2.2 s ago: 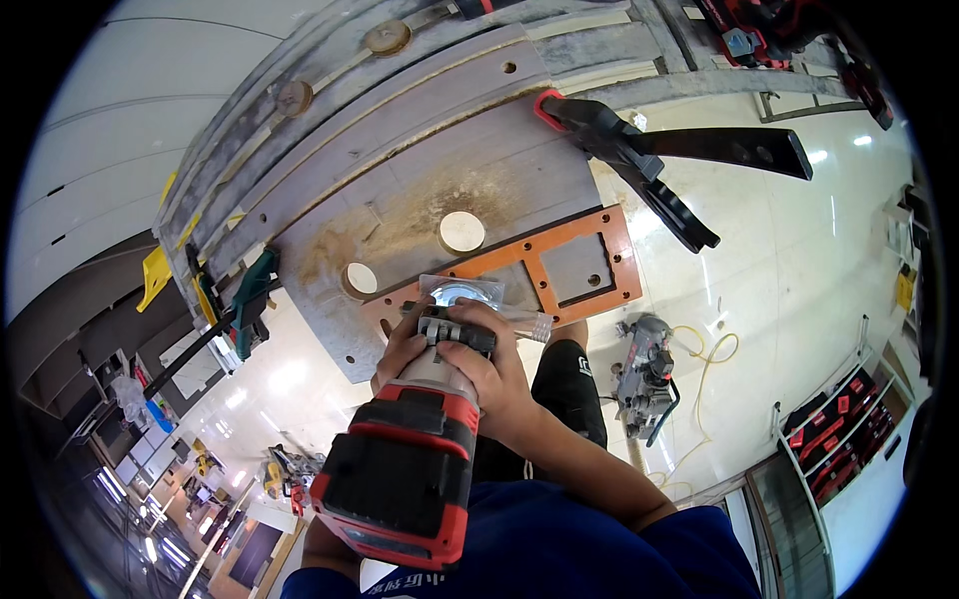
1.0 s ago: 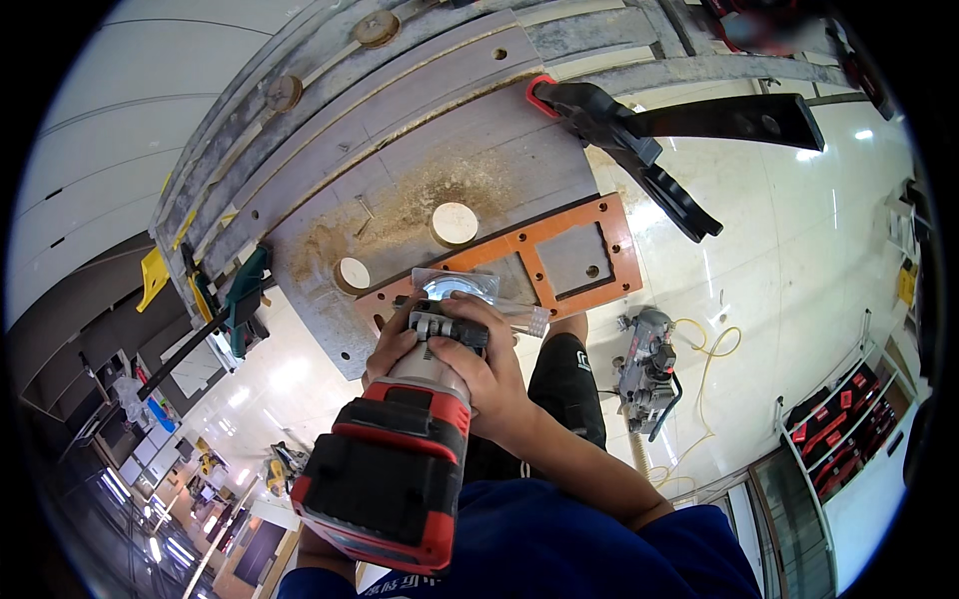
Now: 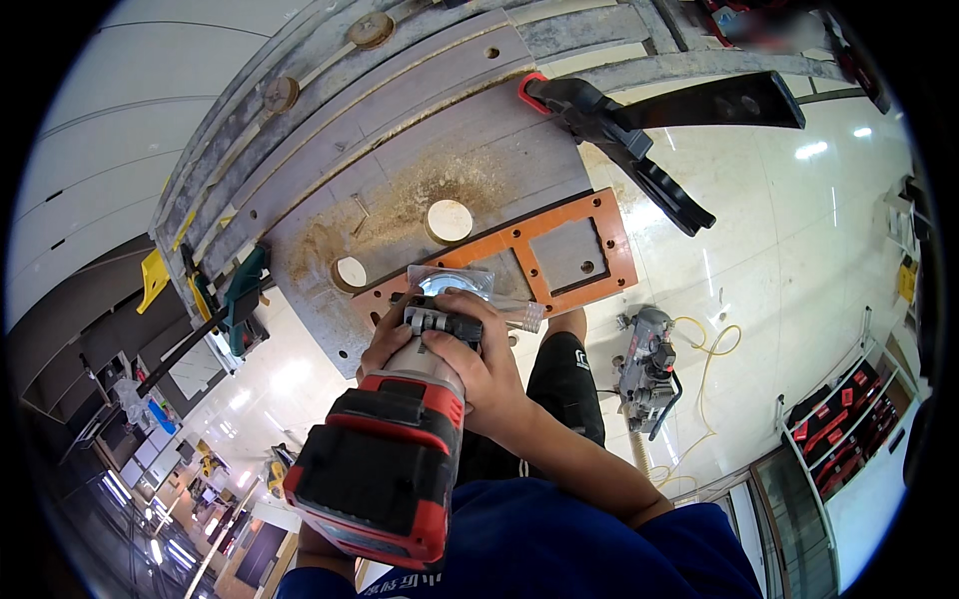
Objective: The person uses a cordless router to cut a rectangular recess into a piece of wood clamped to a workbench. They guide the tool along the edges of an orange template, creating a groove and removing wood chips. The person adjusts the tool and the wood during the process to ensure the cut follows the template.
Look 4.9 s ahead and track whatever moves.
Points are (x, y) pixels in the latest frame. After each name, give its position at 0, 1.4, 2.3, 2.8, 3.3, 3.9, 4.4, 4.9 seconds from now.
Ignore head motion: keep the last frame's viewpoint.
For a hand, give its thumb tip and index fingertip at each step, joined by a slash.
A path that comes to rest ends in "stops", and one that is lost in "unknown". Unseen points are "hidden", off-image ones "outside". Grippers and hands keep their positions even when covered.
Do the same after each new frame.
red and black cordless router: (399, 422) (429, 436) (469, 435) (497, 444) (484, 448) (484, 461) (461, 436) (477, 446)
left hand: (397, 365)/(407, 316) (411, 353)/(430, 314) (454, 395)/(428, 365) (497, 373)/(441, 360) (501, 375)/(424, 357) (438, 395)/(451, 353) (425, 409)/(436, 344) (421, 396)/(450, 341)
right hand: (414, 390)/(422, 335) (433, 407)/(442, 362) (463, 405)/(470, 371) (619, 384)/(621, 361) (678, 253)/(660, 234) (660, 254)/(623, 245) (659, 254)/(629, 259) (660, 253)/(625, 248)

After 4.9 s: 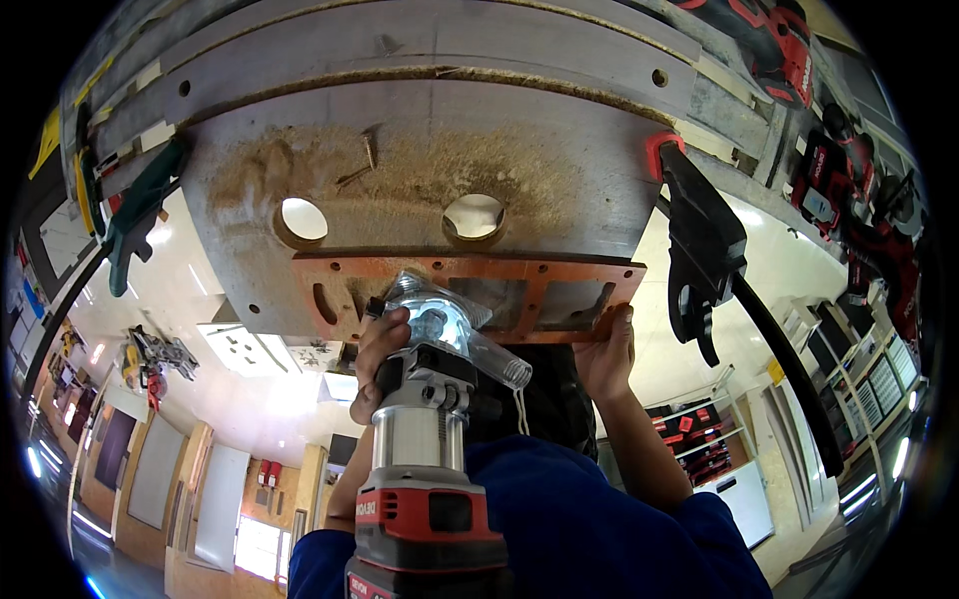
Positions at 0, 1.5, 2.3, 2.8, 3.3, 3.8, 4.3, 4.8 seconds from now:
red and black cordless router: (423, 461) (415, 444) (417, 449) stops
left hand: (359, 392)/(399, 331) (385, 354)/(393, 299) (388, 365)/(381, 299) (399, 366)/(381, 298) (411, 371)/(378, 301) (424, 377)/(374, 304) (448, 388)/(383, 332) (423, 370)/(377, 327)
right hand: (629, 310)/(597, 286) (621, 294)/(589, 274) (483, 381)/(490, 331) (483, 380)/(491, 335) (482, 381)/(491, 347) (489, 381)/(491, 353) stops

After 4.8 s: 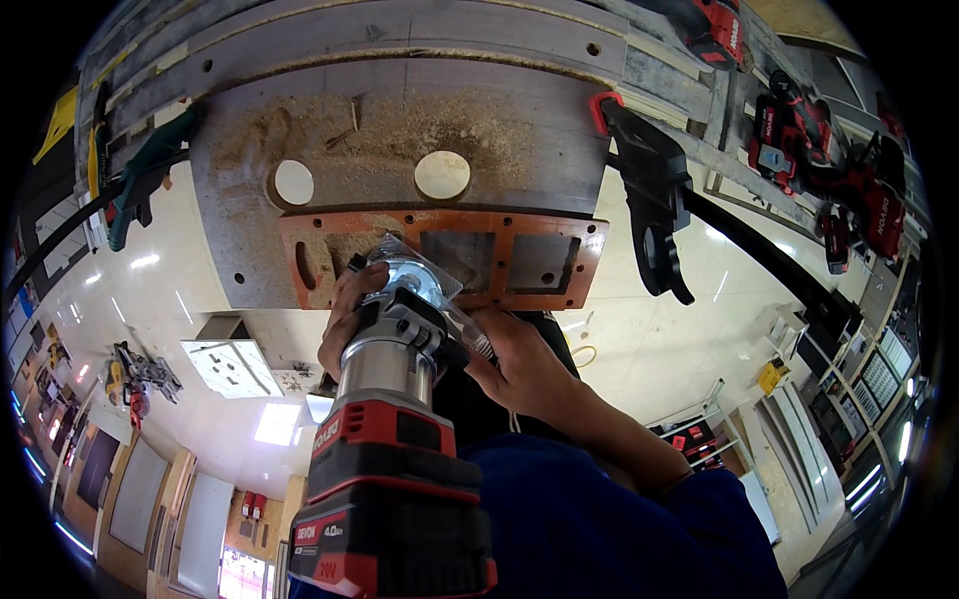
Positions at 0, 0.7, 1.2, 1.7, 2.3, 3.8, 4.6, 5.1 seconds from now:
red and black cordless router: (390, 425) (427, 419) (444, 407) (435, 405) (431, 408) (429, 412) (424, 415) (421, 414)
left hand: (397, 335)/(354, 287) (420, 322)/(388, 312) (428, 326)/(397, 310) (421, 326)/(388, 311) stops

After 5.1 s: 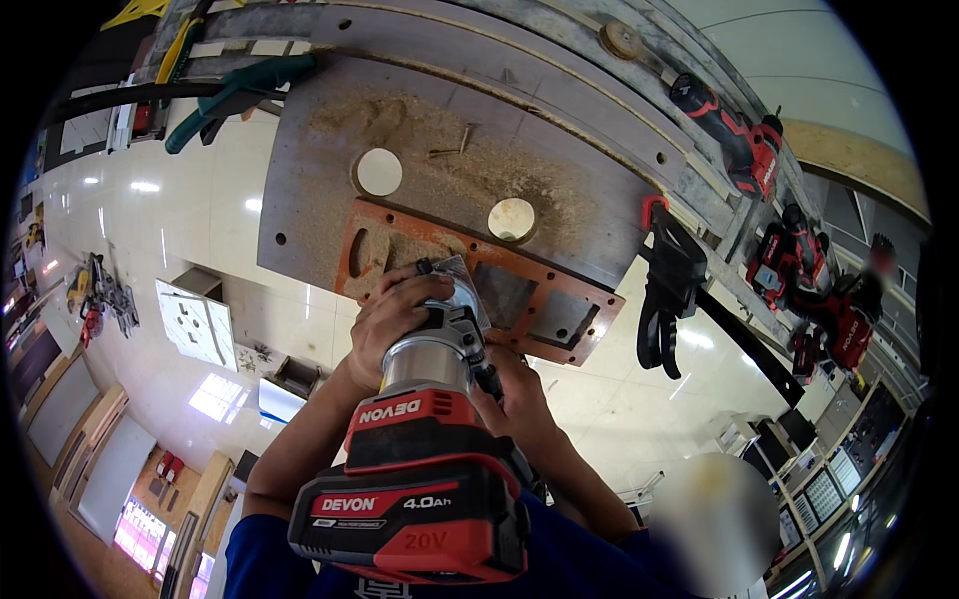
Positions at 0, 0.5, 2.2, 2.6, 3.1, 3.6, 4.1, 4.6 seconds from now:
red and black cordless router: (418, 424) (415, 423) (478, 413) (557, 375) (615, 356) (584, 371) (582, 377) (578, 377)
left hand: (446, 342)/(425, 316) (446, 344)/(424, 317) (455, 361)/(445, 306) (459, 390)/(395, 284) (381, 289)/(394, 272) (332, 263)/(337, 240) (338, 262)/(348, 242) (340, 262)/(352, 246)
right hand: (471, 387)/(476, 349) (471, 389)/(476, 350) (511, 382)/(521, 351) (484, 329)/(481, 256) (509, 315)/(531, 237) (509, 355)/(511, 270) (506, 341)/(508, 253) (504, 340)/(510, 270)

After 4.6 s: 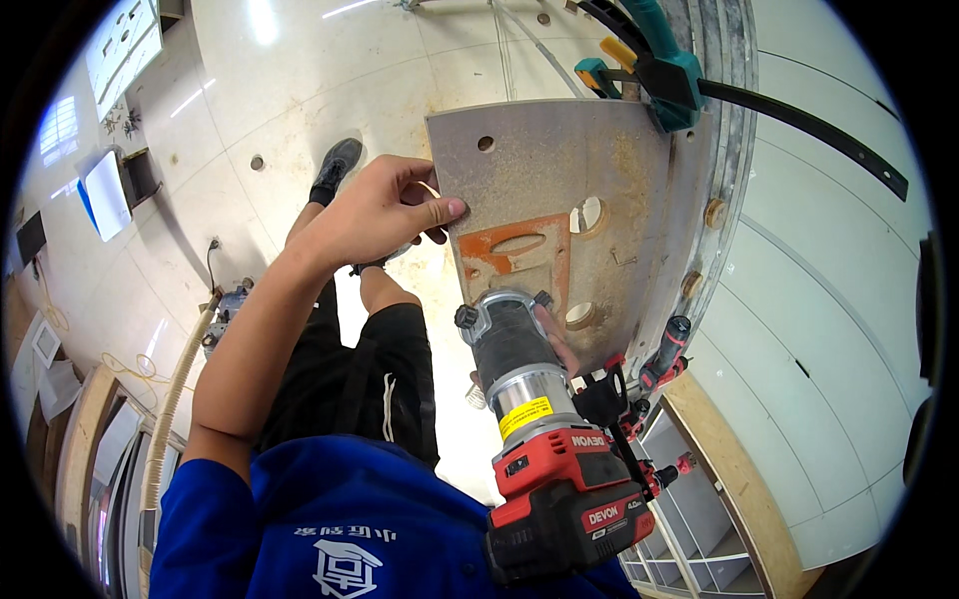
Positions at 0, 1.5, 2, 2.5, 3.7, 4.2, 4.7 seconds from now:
left hand: (464, 209)/(456, 191) (467, 155)/(468, 112) (467, 155)/(469, 113) (468, 157)/(471, 116) (426, 302)/(459, 233) (462, 369)/(492, 322) (474, 388)/(505, 319)
right hand: (473, 365)/(551, 340) (468, 366)/(551, 339) (466, 366)/(541, 338) (464, 365)/(548, 322) (474, 363)/(552, 322) (492, 347)/(560, 322) (501, 344)/(561, 324)

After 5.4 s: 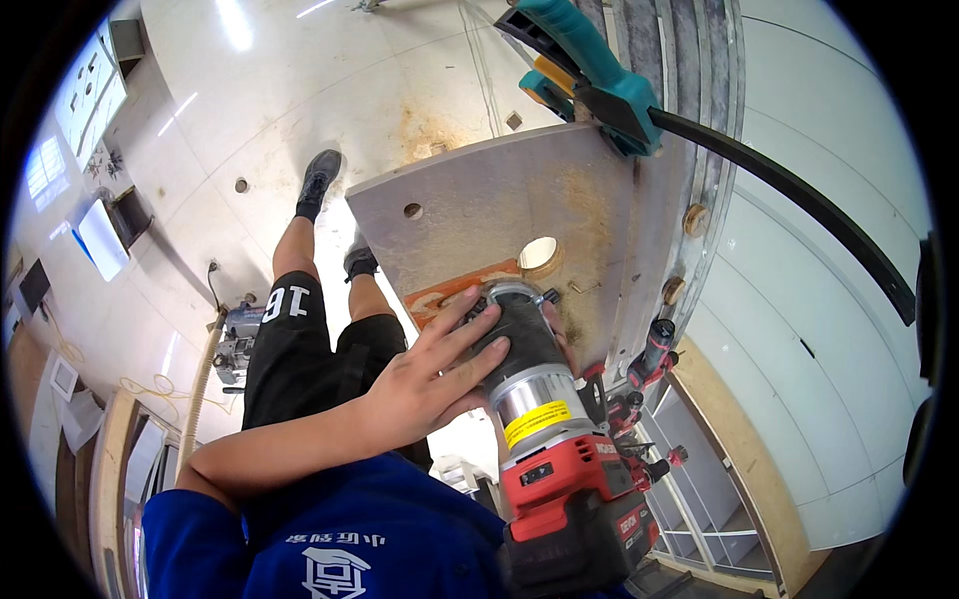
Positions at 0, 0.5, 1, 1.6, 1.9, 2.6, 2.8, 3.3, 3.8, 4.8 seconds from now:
red and black cordless router: (551, 439) (543, 433) (481, 323) (502, 289) (533, 340) (514, 266) (523, 282) (544, 318) (555, 342) (556, 348)
left hand: (484, 401)/(510, 346) (471, 403)/(498, 337) (475, 333)/(503, 294) (485, 314)/(511, 303) (501, 339)/(532, 329) (448, 292)/(501, 271) (462, 322)/(508, 309) (482, 271)/(511, 259) (471, 337)/(533, 312) (480, 326)/(507, 322)
right hand: (510, 342)/(533, 324) (503, 344)/(530, 320) (500, 370)/(564, 327) (466, 426)/(503, 387) (493, 373)/(556, 350) (501, 345)/(541, 311) (533, 353)/(569, 328) (494, 366)/(544, 346) (485, 351)/(554, 351) (489, 390)/(572, 400)

